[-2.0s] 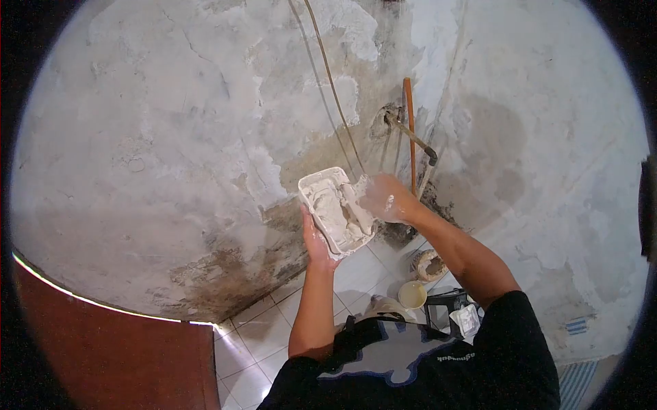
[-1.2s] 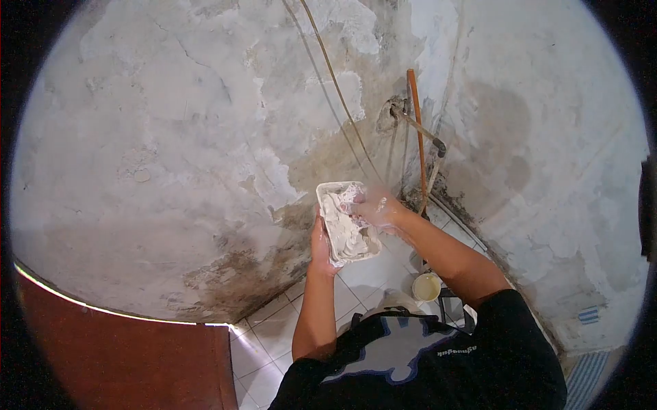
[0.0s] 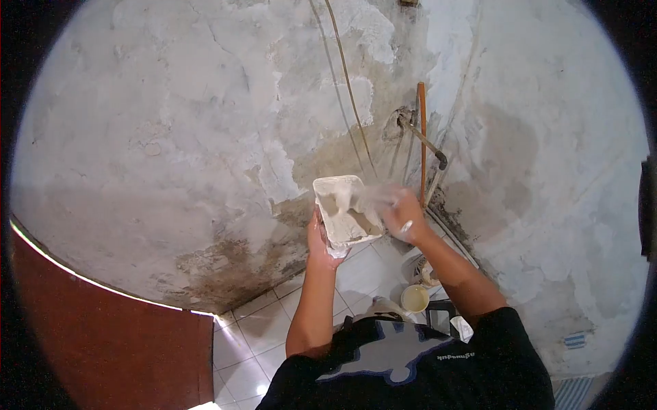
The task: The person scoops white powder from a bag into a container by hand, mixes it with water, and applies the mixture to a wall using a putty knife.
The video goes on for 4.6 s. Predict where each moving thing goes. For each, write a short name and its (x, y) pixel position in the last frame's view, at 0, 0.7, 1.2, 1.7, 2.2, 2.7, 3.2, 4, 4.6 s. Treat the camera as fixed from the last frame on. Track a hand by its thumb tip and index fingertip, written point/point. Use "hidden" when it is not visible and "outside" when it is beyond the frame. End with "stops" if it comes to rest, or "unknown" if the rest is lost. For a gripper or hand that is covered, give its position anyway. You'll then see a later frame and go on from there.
white rectangular plastic tub of plaster: (346, 212) (336, 219) (355, 223) (358, 227) (341, 224) (321, 210) (314, 204) (328, 208) (349, 207)
plaster-covered putty knife: (368, 196) (382, 226) (373, 195) (364, 194) (348, 185) (359, 209) (360, 190) (370, 208) (373, 203)
left hand: (317, 206)/(337, 194) (315, 217)/(330, 203) (328, 207)/(352, 198) (334, 207)/(359, 203) (311, 212)/(332, 199) (294, 209)/(312, 194) (280, 204)/(302, 186) (296, 206)/(317, 190) (320, 205)/(340, 190)
right hand: (374, 206)/(367, 194) (399, 228)/(385, 223) (378, 195)/(379, 181) (356, 186)/(359, 170) (352, 182)/(358, 180) (366, 218)/(359, 208) (369, 197)/(368, 189) (375, 221)/(369, 204) (381, 218)/(378, 206)

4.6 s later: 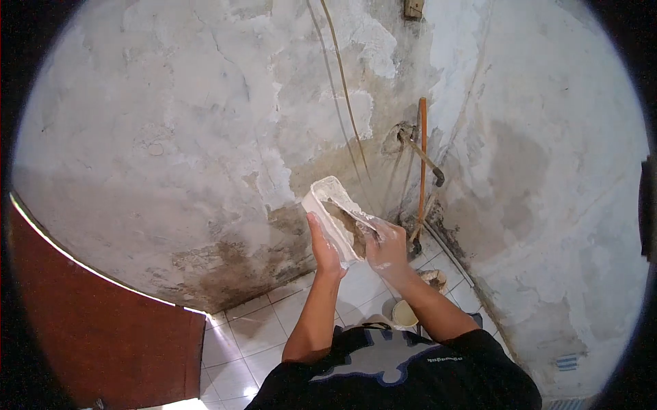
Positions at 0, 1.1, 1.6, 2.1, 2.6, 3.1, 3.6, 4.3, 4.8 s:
white rectangular plastic tub of plaster: (337, 219) (378, 199) (369, 195) (356, 191) (341, 185) (333, 179) stops
plaster-covered putty knife: (358, 217) (405, 189) (412, 161) (372, 163) (381, 207) (364, 221) (371, 209) (371, 200) (365, 190)
left hand: (308, 216)/(329, 202) (353, 191)/(357, 182) (341, 179)/(362, 173) (330, 173)/(350, 170) (313, 170)/(336, 165) (305, 175)/(321, 165) (303, 185)/(317, 169) (304, 180)/(322, 164) (303, 179)/(320, 163)
right hand: (366, 232)/(364, 220) (413, 192)/(408, 186) (420, 152)/(422, 144) (378, 162)/(377, 153) (372, 191)/(373, 189) (365, 206)/(363, 210) (375, 193)/(377, 200) (372, 179)/(377, 189) (368, 176)/(374, 180)

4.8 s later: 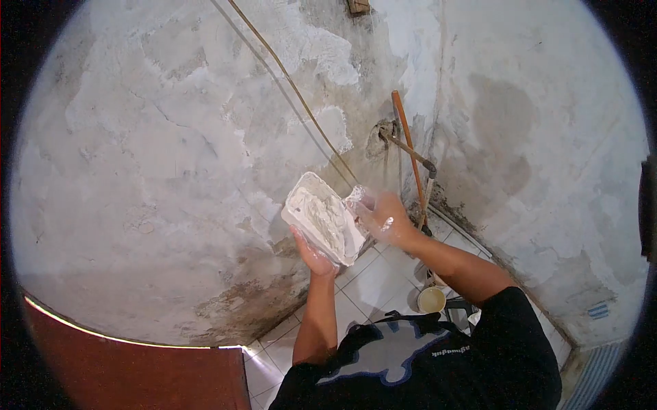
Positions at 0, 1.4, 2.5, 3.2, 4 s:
white rectangular plastic tub of plaster: (321, 218) (323, 210) (330, 205) (334, 215) (340, 211)
plaster-covered putty knife: (354, 219) (349, 212) (358, 204) (349, 204) (364, 213)
left hand: (289, 229)/(303, 204) (289, 220)/(304, 195) (295, 214)/(312, 189) (300, 216)/(320, 193) (307, 205)/(332, 187)
right hand: (353, 206)/(361, 206) (349, 209)/(359, 215) (366, 198)/(363, 198) (357, 193)/(357, 190) (362, 210)/(361, 211)

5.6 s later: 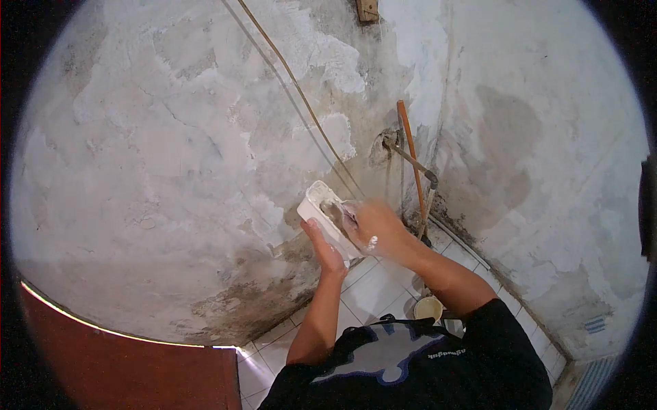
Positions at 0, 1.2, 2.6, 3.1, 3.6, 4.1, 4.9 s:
white rectangular plastic tub of plaster: (328, 219) (336, 215) (344, 204) (354, 208) (360, 209) (364, 208) (355, 209)
plaster-covered putty knife: (348, 216) (348, 215) (344, 198) (354, 196) (360, 193) (371, 186) (379, 200)
left hand: (305, 223)/(314, 208) (332, 208)/(318, 206) (338, 200)/(333, 201) (348, 201)/(345, 201) (350, 200)/(347, 202) (345, 201)/(346, 197) (324, 207)/(347, 188)
right hand: (349, 218)/(352, 217) (348, 210)/(354, 209) (341, 198)/(356, 199) (353, 198)/(366, 199) (357, 195)/(372, 193) (371, 185)/(379, 183) (393, 186)/(391, 191)

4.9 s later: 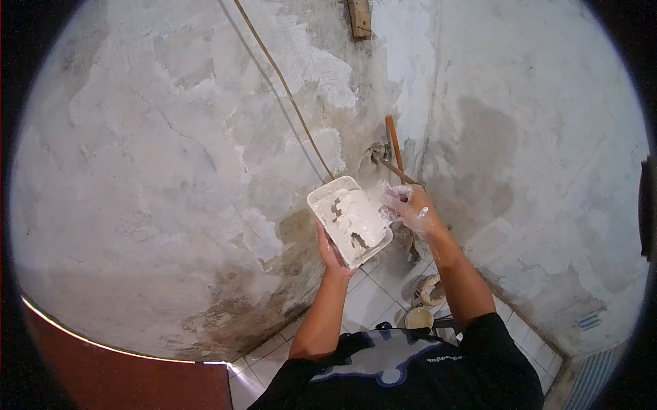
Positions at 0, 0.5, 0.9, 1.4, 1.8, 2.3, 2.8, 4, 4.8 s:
white rectangular plastic tub of plaster: (349, 221) (350, 225) (335, 226) (320, 217) (317, 218) (314, 216) (351, 227) (336, 224) (333, 227)
plaster-covered putty knife: (372, 212) (381, 203) (394, 172) (354, 225) (358, 234) (376, 220) (354, 179) (374, 251) (358, 250)
left hand: (318, 220)/(341, 201) (318, 223)/(341, 204) (302, 225)/(326, 205) (296, 217)/(312, 200) (291, 215)/(306, 199) (286, 215)/(301, 197) (322, 212)/(346, 202) (312, 214)/(330, 203) (310, 235)/(323, 216)
right hand: (386, 198)/(384, 203) (396, 192)/(396, 196) (416, 169)/(411, 171) (363, 251)/(358, 242) (374, 261)/(365, 253) (397, 226)/(392, 214) (364, 172)/(359, 158) (369, 239)/(370, 244) (366, 223)/(364, 238)

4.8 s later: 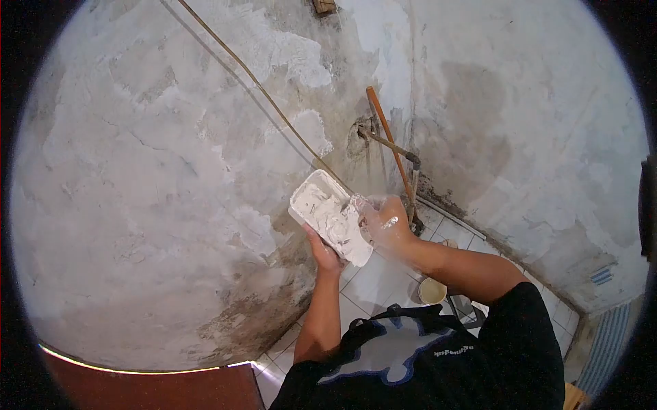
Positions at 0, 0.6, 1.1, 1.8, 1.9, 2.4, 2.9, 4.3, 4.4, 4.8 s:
white rectangular plastic tub of plaster: (325, 212) (328, 220) (321, 224) (328, 220) (327, 220) (330, 221) (340, 220) (339, 220) (333, 220) hidden
plaster-covered putty knife: (354, 233) (352, 192) (345, 241) (343, 204) (342, 204) (353, 221) (352, 226) (358, 223) (357, 198) (356, 206)
left hand: (302, 225)/(314, 202) (294, 227)/(313, 204) (290, 226)/(307, 206) (296, 221)/(316, 199) (296, 221)/(316, 198) (296, 216)/(320, 199) (310, 208)/(338, 197) (310, 224)/(327, 207) (305, 220)/(323, 203) unknown
right hand: (359, 203)/(359, 219) (357, 178)/(359, 168) (360, 247)/(358, 242) (349, 204)/(350, 195) (346, 208)/(347, 197) (357, 213)/(355, 215) (354, 219)/(352, 217) (382, 219)/(372, 213) (376, 197)/(370, 189) (357, 202)/(368, 196)

